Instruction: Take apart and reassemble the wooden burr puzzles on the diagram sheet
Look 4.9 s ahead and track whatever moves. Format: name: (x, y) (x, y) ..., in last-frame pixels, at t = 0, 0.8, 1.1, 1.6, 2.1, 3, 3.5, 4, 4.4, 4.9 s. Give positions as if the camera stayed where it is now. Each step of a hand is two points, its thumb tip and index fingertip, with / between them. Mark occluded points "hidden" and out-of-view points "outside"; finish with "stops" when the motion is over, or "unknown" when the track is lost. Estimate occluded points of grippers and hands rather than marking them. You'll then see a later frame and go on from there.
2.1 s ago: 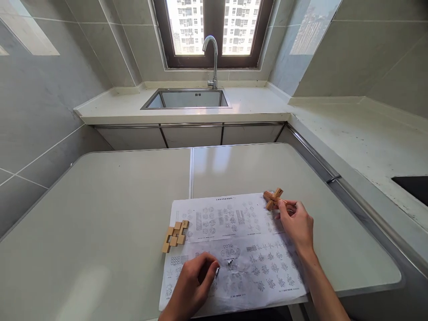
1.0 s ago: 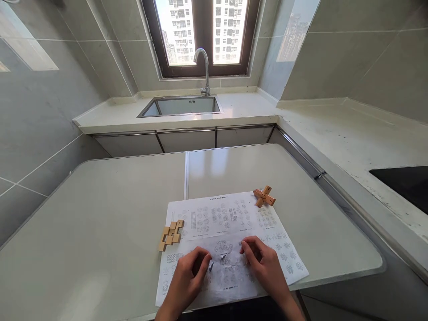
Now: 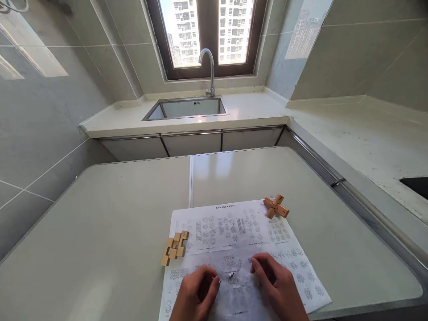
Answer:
notched wooden puzzle bar: (167, 252) (174, 248) (175, 247) hidden hidden (219, 230) (214, 224) (215, 222) (219, 227) (221, 229)
notched wooden puzzle bar: (175, 245) (180, 245) (181, 246) hidden hidden (229, 248) stops
notched wooden puzzle bar: (183, 243) (184, 241) (186, 245) (227, 250) (236, 248) (241, 241) (231, 212) (227, 219) (220, 226) (221, 223)
left hand: (221, 280)/(219, 290) (189, 250)/(187, 229) (194, 249)/(186, 234) (238, 261)/(229, 242) (249, 268)/(240, 235) (227, 250)/(222, 219) (223, 239)/(215, 212) (223, 235)/(215, 212) (228, 242)/(222, 217) (230, 245)/(223, 220)
right hand: (254, 261)/(252, 271) (255, 258)/(252, 266) (256, 257)/(253, 267) (257, 257)/(253, 267) (256, 257)/(253, 267) (240, 254)/(242, 248) (234, 220)/(233, 213) (232, 223)/(227, 216) (228, 228)/(225, 224) (228, 227)/(226, 222)

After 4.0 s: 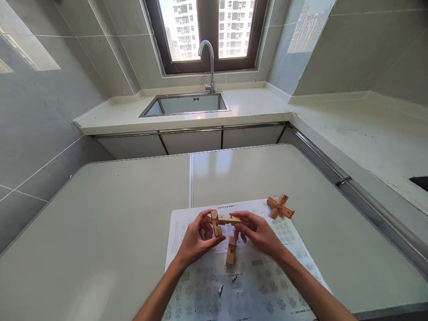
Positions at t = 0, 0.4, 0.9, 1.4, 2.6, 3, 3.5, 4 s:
notched wooden puzzle bar: (217, 224) (222, 228) (224, 231) (224, 231) (224, 231) (218, 223) stops
notched wooden puzzle bar: (229, 220) (222, 228) (223, 225) (223, 226) (223, 226) (218, 218) stops
left hand: (226, 237)/(217, 212) (231, 245)/(224, 218) (233, 248)/(225, 221) (232, 249)/(226, 221) (232, 247)/(227, 221) (228, 237)/(218, 213) stops
right hand: (235, 224)/(229, 217) (230, 230)/(228, 225) (230, 229)/(228, 223) (231, 228)/(229, 225) (231, 229)/(229, 225) (230, 236)/(230, 230) (232, 256)/(227, 236) (237, 247)/(228, 241)

